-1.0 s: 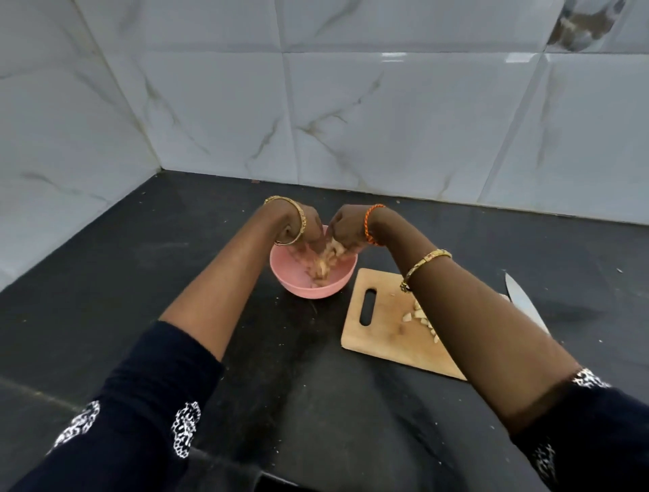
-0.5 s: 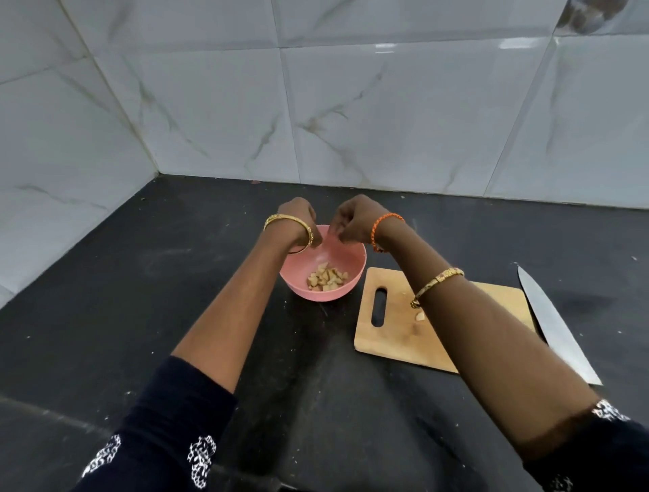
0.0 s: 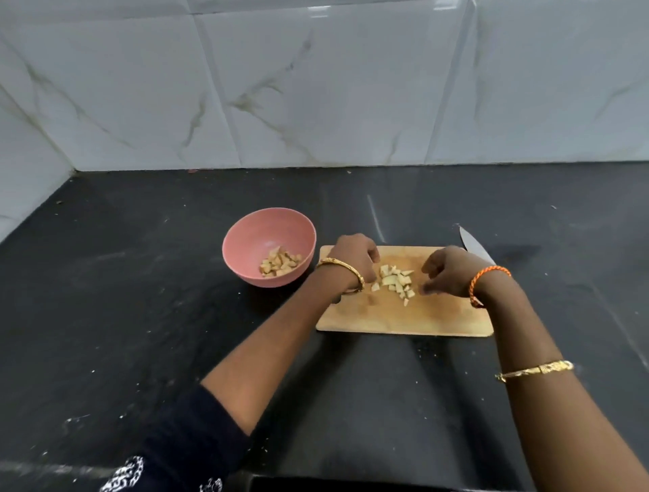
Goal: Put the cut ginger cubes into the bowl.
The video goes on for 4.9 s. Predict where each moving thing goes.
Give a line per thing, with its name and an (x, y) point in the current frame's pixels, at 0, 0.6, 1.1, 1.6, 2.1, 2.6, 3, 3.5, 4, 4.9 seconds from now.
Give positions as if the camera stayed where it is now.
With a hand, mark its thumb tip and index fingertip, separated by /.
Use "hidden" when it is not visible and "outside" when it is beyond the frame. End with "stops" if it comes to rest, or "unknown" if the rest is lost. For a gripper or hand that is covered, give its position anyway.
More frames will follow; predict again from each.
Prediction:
handful of ginger cubes: (396, 281) (400, 279) (403, 279) (404, 259) (336, 260) (278, 260) stops
small bunch of ginger bits: hidden hidden hidden (392, 292) (392, 292) (392, 292) (392, 292) (392, 292) (386, 295) (442, 281)
left hand: (371, 274)/(377, 259) (385, 290)/(384, 262) (392, 286)/(389, 271) (396, 271)/(391, 255) (286, 221)/(279, 209) (273, 226)/(271, 231) (296, 230)/(295, 231) (391, 297)/(379, 273) (378, 293)/(376, 281) (396, 291)/(390, 285)
right hand: (419, 292)/(421, 276) (397, 298)/(398, 267) (392, 294)/(394, 272) (399, 275)/(396, 266) (284, 215)/(285, 219) (289, 217)/(283, 220) (304, 218)/(299, 222) (418, 275)/(401, 268) (383, 294)/(374, 283) (430, 278)/(427, 272)

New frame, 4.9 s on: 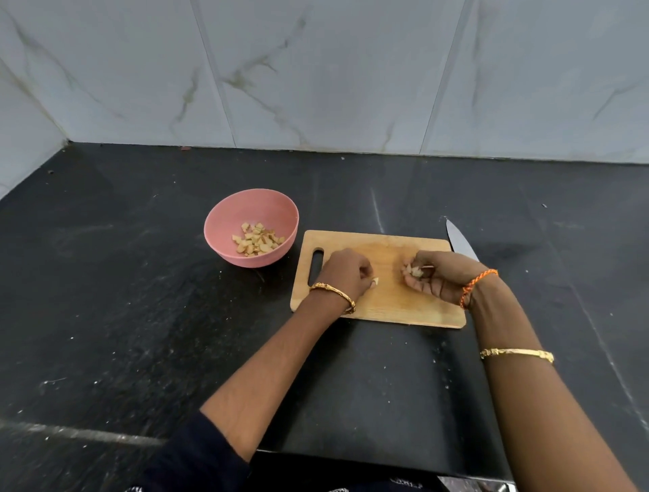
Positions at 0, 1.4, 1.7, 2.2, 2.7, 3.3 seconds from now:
small bunch of ginger bits: (416, 271) (421, 274) (422, 275) (390, 283) (260, 222) hidden
left hand: (374, 279)/(370, 273) (389, 288)/(385, 279) (392, 317)/(388, 299) (379, 276)/(375, 272) (234, 225)/(243, 207) (368, 302)/(352, 260)
right hand: (408, 268)/(406, 261) (403, 257)/(402, 263) (406, 256)/(405, 261) (382, 271)/(375, 275) (257, 185)/(245, 189) (389, 302)/(402, 273)

